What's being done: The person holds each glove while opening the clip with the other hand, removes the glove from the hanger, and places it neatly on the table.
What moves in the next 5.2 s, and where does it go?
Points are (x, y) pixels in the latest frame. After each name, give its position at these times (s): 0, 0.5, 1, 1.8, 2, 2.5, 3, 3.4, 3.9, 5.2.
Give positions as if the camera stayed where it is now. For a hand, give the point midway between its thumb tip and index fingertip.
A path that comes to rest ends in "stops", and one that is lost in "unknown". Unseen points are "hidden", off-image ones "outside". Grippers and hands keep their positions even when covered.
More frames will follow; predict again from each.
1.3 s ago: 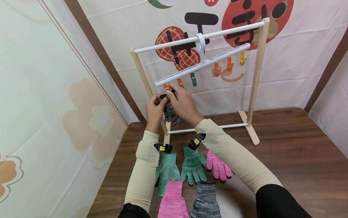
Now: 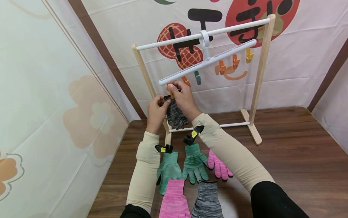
gray knit glove: (176, 114) (175, 115) (175, 113) (177, 109) (176, 110) (176, 111) (178, 126) (197, 162) (233, 191) (239, 203)
left hand: (163, 100) (163, 100) (163, 96) (163, 96) (163, 96) (163, 97) (166, 114) (187, 144) (219, 170) (225, 184)
right hand: (162, 85) (160, 82) (163, 83) (182, 82) (195, 76) (201, 65) stops

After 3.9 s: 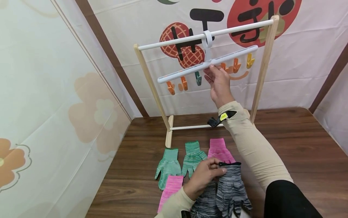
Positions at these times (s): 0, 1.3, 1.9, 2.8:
gray knit glove: (232, 188) (237, 200) stops
left hand: (218, 167) (225, 182) (222, 177) (203, 156)

